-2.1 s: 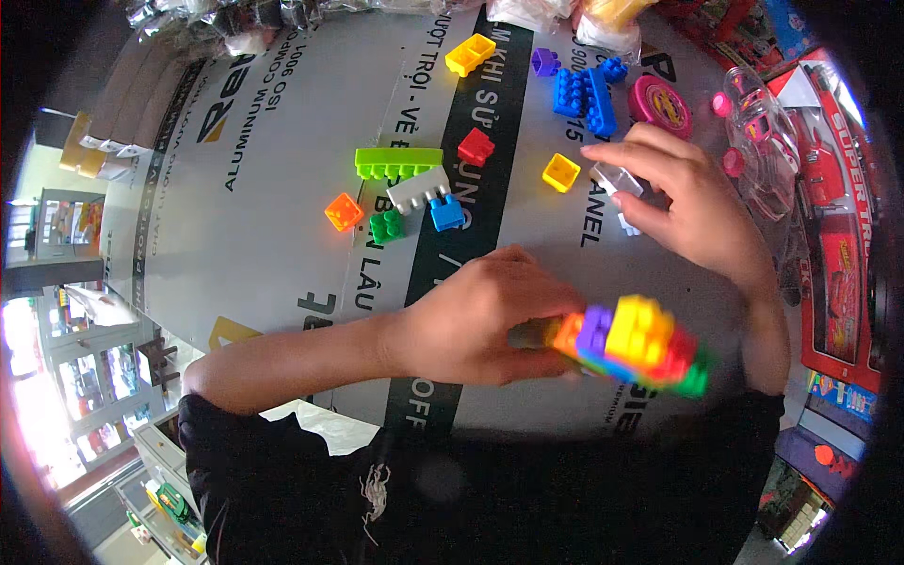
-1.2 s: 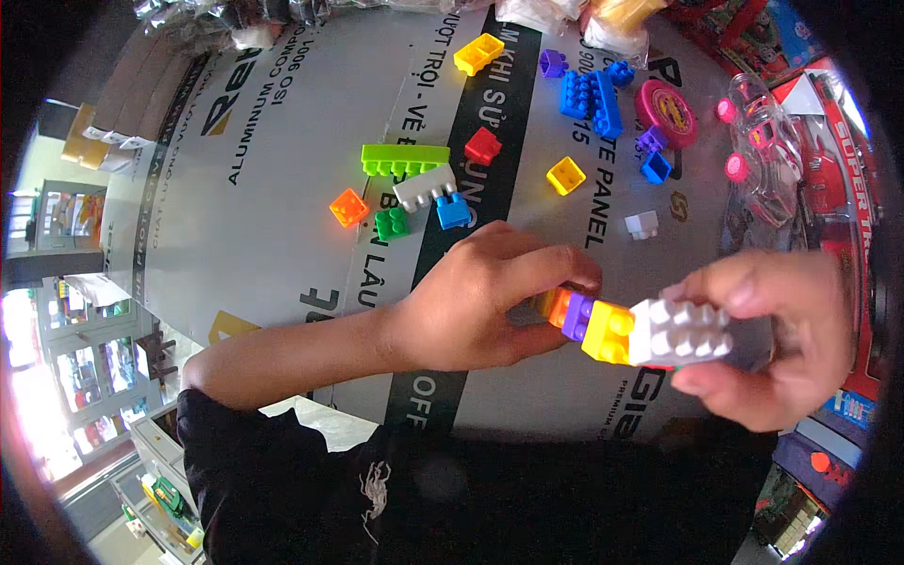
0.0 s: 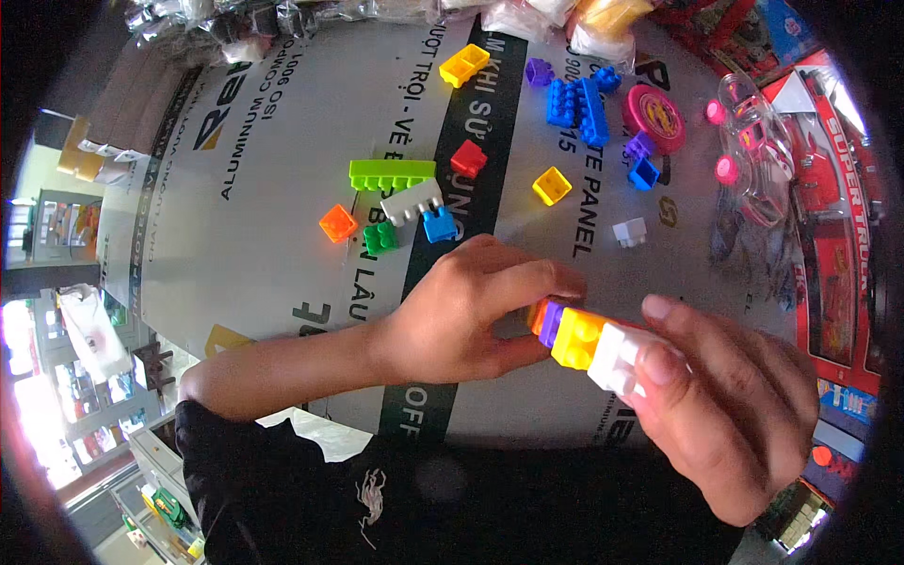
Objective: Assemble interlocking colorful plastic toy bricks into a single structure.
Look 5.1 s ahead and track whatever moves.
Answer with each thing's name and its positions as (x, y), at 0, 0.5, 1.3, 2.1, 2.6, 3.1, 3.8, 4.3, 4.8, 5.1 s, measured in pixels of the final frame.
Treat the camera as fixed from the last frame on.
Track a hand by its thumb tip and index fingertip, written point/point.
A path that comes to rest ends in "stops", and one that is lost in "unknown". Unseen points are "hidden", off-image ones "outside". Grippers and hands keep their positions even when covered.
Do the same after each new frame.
multicolored toy brick tower: (568, 332) (560, 326) (591, 375) (586, 285) (579, 254) (547, 278) (596, 371) (596, 368) (569, 247) (584, 263)
white eight-stud brick: (621, 359) (613, 358) (581, 152) (577, 143) stops
wide blue eight-stud brick: (562, 103) (562, 103) (562, 103) (588, 95) (655, 63) (610, 132) (634, 393) (636, 384) (589, 153) (615, 184)
small blue brick: (643, 174) (643, 174) (643, 174) (643, 174) (643, 174) (643, 174) (643, 174) (636, 169) (637, 142) (636, 114)
left hand: (550, 338)/(578, 293) (544, 335)/(575, 289) (542, 369)/(573, 319) (539, 351)/(539, 288) (520, 301)/(521, 240) (519, 293)/(548, 235) (541, 363)/(565, 307) (538, 373)/(567, 315) (544, 314)/(533, 258) (538, 324)/(524, 283)
right hand: (644, 389)/(647, 346) (632, 383)/(640, 342) (589, 162)/(579, 118) (609, 120)/(590, 102) (718, 168)/(703, 104) (660, 270)/(639, 165) (697, 195)/(685, 158) (650, 192)/(658, 174) (635, 197)/(635, 166) (660, 154)/(629, 111)

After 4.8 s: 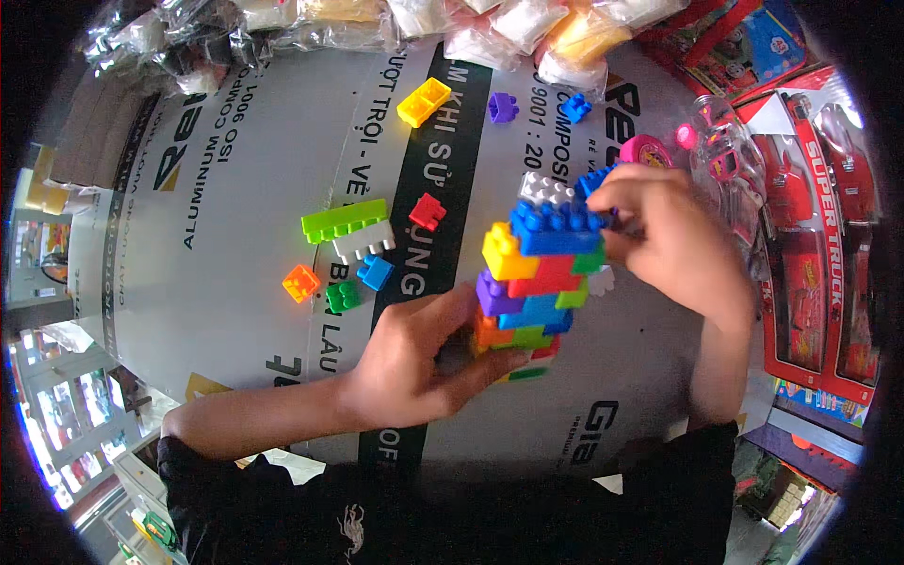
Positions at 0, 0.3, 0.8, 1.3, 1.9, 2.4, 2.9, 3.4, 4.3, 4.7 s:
multicolored toy brick tower: (534, 297) (548, 310) (555, 331) (552, 423) (566, 355) (563, 294) (558, 300) (563, 319) (566, 416) (567, 413)
wide blue eight-stud brick: (557, 230) (584, 258) (594, 291) (558, 477) (609, 359) (595, 252) (590, 257) (598, 296) (588, 446) (587, 443)
small blue brick: (608, 209) (614, 201) (616, 268) (635, 316) (648, 357) (613, 221) (608, 225) (637, 269) (619, 460) (617, 457)
small purple brick: (624, 203) (624, 203) (624, 203) (624, 203) (624, 203) (633, 200) (657, 228) (664, 284) (654, 464) (655, 458)
left hand: (509, 362)/(498, 308) (504, 370)/(490, 332) (505, 381)/(502, 331) (513, 405)/(525, 364) (516, 383)/(526, 332) (511, 371)/(511, 313) (513, 374)/(510, 316) (515, 385)/(508, 331) (507, 404)/(532, 356) (504, 403)/(529, 354)
right hand: (601, 238)/(603, 207) (630, 218)/(602, 169) (621, 312)/(614, 228) (570, 491)/(573, 502) (701, 245)/(702, 194) (642, 217)/(642, 198) (658, 269)/(643, 199) (656, 339)/(675, 278) (635, 455)/(661, 435) (633, 454)/(657, 427)

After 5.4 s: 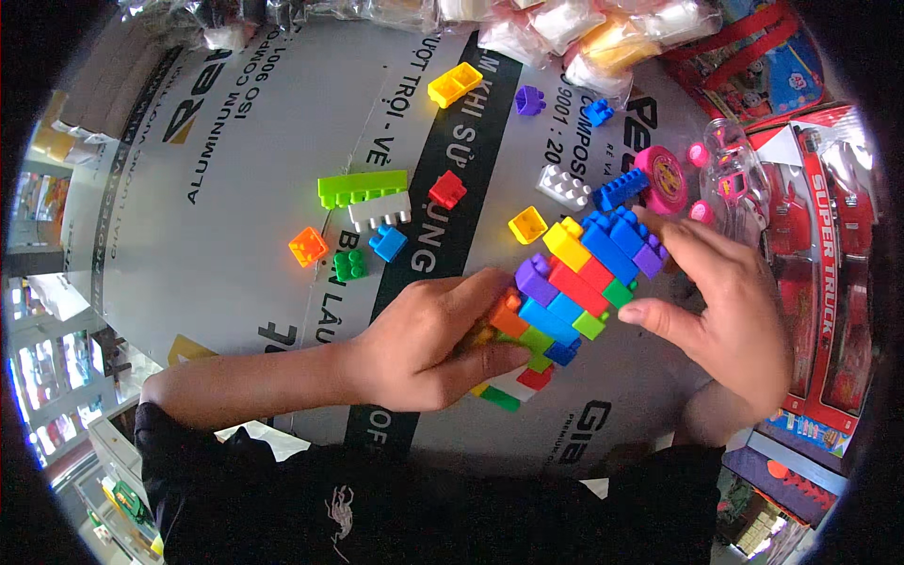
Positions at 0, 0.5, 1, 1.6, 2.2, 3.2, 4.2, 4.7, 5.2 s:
multicolored toy brick tower: (562, 304) (572, 371) (591, 391) (572, 322) (627, 315) (619, 289) (506, 396) (506, 408) (485, 351)
wide blue eight-stud brick: (610, 251) (622, 352) (642, 392) (614, 277) (725, 328) (681, 284) (511, 345) (510, 369) (524, 283)
small blue brick: (629, 232) (639, 338) (665, 383) (633, 254) (750, 334) (711, 280) (514, 319) (510, 346) (531, 262)
small purple brick: (651, 256) (655, 358) (679, 402) hidden hidden (727, 300) (542, 319) (538, 342) (562, 270)
small light blue brick: (387, 243) (387, 243) (387, 243) (387, 243) hidden (445, 263) (487, 322) (486, 351) (495, 253)
left hand: (520, 366)/(514, 307) (508, 414)/(525, 359) (512, 415)/(538, 355) (529, 385)/(525, 327) (399, 263)/(413, 203) (432, 282)/(480, 229) (482, 347)/(487, 316) (481, 379)/(475, 353) (495, 299)/(494, 259)
right hand: (643, 306)/(656, 219) (685, 228)/(684, 176) (659, 187)/(648, 137) (627, 275)/(613, 221) (665, 383)/(709, 216) (647, 332)/(673, 228) (514, 379)/(471, 261) (511, 396)/(463, 265) (507, 321)/(499, 180)

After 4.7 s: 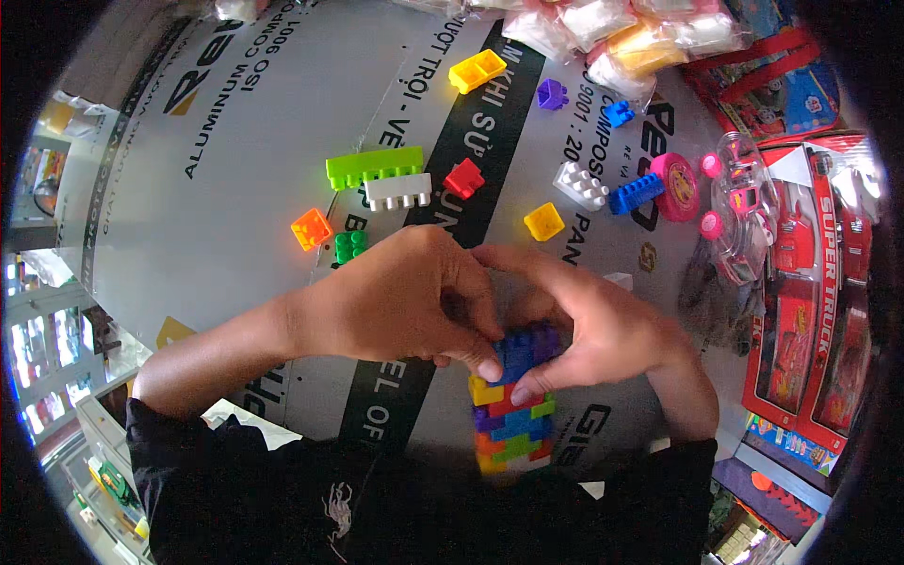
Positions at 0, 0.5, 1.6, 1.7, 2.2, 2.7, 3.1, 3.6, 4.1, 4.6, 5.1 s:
multicolored toy brick tower: (513, 410) (496, 351) (556, 291) (548, 339) (528, 429) (535, 403) (552, 423) (539, 426) (534, 431) (523, 440) (544, 298)
white eight-stud brick: (581, 186) (581, 186) (581, 186) (581, 186) (581, 186) (581, 186) (581, 186) (581, 186) (581, 186) (581, 186) (646, 179)
wide blue eight-stud brick: (518, 370) (541, 283) (608, 251) (590, 342) (582, 384) (574, 419) (567, 442) (556, 446) (548, 453) (536, 465) (580, 262)
small blue brick: (520, 346) (549, 261) (633, 240) (633, 259) (626, 351) (610, 428) (595, 475) (577, 482) (566, 488) (546, 501) (601, 237)
small purple brick: (547, 343) (577, 272) (657, 262) (658, 359) (608, 510) (623, 497) (633, 487) (612, 492) (602, 495) (584, 510) (630, 258)
small light blue brick: (496, 350) (515, 248) (598, 206) (596, 311) (525, 488) (550, 434) (549, 456) (527, 465) (518, 468) (496, 485) (561, 207)
left hand: (489, 379)/(483, 351) (510, 298)/(511, 256) (536, 363)/(538, 292) (513, 410)/(547, 335) (505, 406)/(562, 371) (514, 400)/(552, 358) (514, 413)/(555, 371) (500, 419)/(550, 373) (495, 418)/(547, 376) (487, 426)/(543, 382) (510, 396)/(535, 324)
right hand: (517, 397)/(476, 259) (521, 321)/(520, 173) (589, 293)/(618, 189) (566, 401)/(597, 320) (512, 495)/(508, 521) (526, 478)/(561, 487) (789, 503)/(856, 409) (704, 155)/(716, 129) (693, 157)/(684, 140) (619, 194)/(626, 155) (651, 201)/(648, 185)

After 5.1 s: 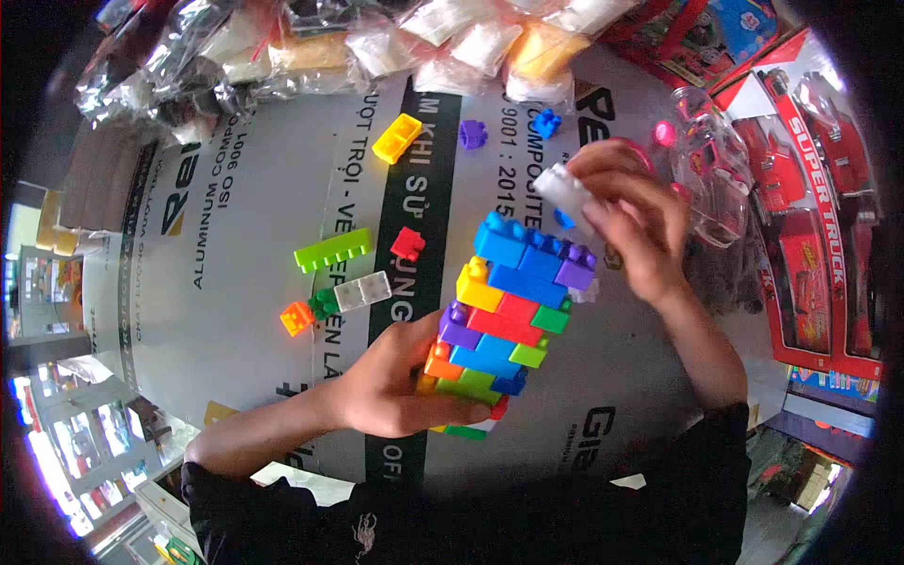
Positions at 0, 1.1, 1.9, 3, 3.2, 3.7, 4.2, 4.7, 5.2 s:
multicolored toy brick tower: (501, 328) (533, 395) (533, 399) (537, 394) (538, 393) (533, 383) (531, 343) (541, 332) (543, 365)
white eight-stud brick: (565, 191) (578, 219) (592, 338) (631, 159) (576, 208) (542, 255) stops
wide blue eight-stud brick: (528, 287) (577, 388) (577, 399) (582, 393) (583, 392) (577, 373) (574, 311) (580, 303) (585, 351)
small blue brick: (542, 257) (601, 368) (604, 382) (609, 375) (609, 374) (599, 355) (593, 289) (601, 276) (603, 335)
small purple brick: (576, 268) (619, 387) (620, 398) (624, 390) (625, 390) (613, 372) (617, 309) (624, 290) (625, 347)
small light blue brick: (501, 240) (577, 354) (578, 364) (587, 356) (588, 356) (580, 330) (564, 262) (564, 254) (578, 307)
long yellow brick: (397, 138) (397, 138) (397, 138) (397, 138) (397, 138) (397, 138) (386, 148) (563, 122) (615, 301)
left hand: (485, 419)/(501, 351) (476, 445)/(494, 405) (476, 449)/(496, 401) (480, 448)/(498, 402) (480, 449)/(499, 404) (477, 443)/(494, 395) (498, 427)/(515, 364) (510, 418)/(517, 360) (504, 437)/(515, 389)
right hand: (581, 208)/(578, 191) (600, 234)/(586, 229) (623, 378)/(616, 334) (655, 163)/(623, 170) (583, 228)/(585, 218) (565, 244)/(572, 221) (431, 149)/(400, 138) (577, 138)/(570, 96) (634, 325)/(629, 263)

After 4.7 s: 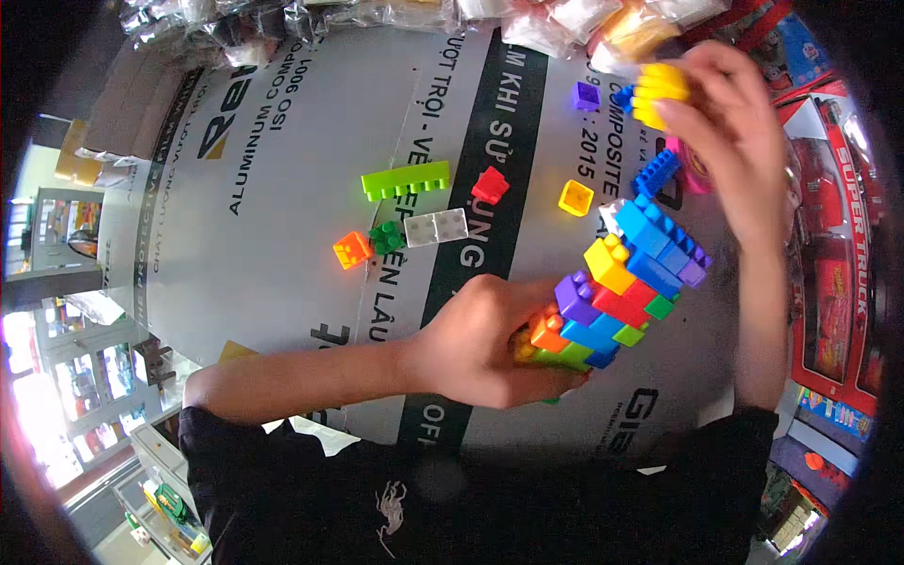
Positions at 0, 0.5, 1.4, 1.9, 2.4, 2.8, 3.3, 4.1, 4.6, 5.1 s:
multicolored toy brick tower: (610, 299) (605, 336) (598, 328) (584, 338) (570, 352) (582, 359) (595, 351) (598, 311) (593, 312) (588, 326)
wide blue eight-stud brick: (653, 275) (647, 327) (641, 310) (629, 319) (612, 332) (625, 341) (639, 336) (634, 298) (630, 289) (626, 307)
small blue brick: (675, 251) (666, 313) (661, 300) (646, 307) (629, 320) (643, 329) (658, 328) (653, 287) (648, 275) (643, 294)
small purple brick: (695, 268) (685, 328) (677, 325) (660, 330) (642, 339) (653, 353) (663, 351) (667, 303) (663, 292) (655, 311)
small light blue brick: (643, 223) (645, 281) (645, 265) (630, 274) (613, 293) (629, 298) (647, 292) (630, 255) (624, 244) (623, 266)
long yellow brick: (660, 95) (695, 274) (687, 275) (665, 283) (646, 298) (666, 312) (680, 308) (671, 259) (661, 247) (657, 274)
small yellow brick: (575, 198) (575, 198) (575, 198) (575, 198) (575, 198) (575, 198) (597, 219) (696, 229) (694, 235) (677, 259)
left hand: (568, 387)/(582, 327) (556, 408)/(574, 357) (549, 382)/(581, 286) (546, 390)/(578, 294) (535, 405)/(570, 306) (535, 402)/(584, 313) (532, 388)/(590, 309) (553, 385)/(572, 280) (552, 381)/(571, 276) (544, 386)/(574, 286)
right hand: (668, 113)/(663, 74) (705, 303)/(706, 242) (701, 295)/(702, 258) (673, 305)/(687, 287) (651, 321)/(667, 304) (673, 292)/(678, 281) (604, 233)/(599, 203) (711, 237)/(690, 202) (686, 266)/(691, 214) (674, 281)/(670, 241)

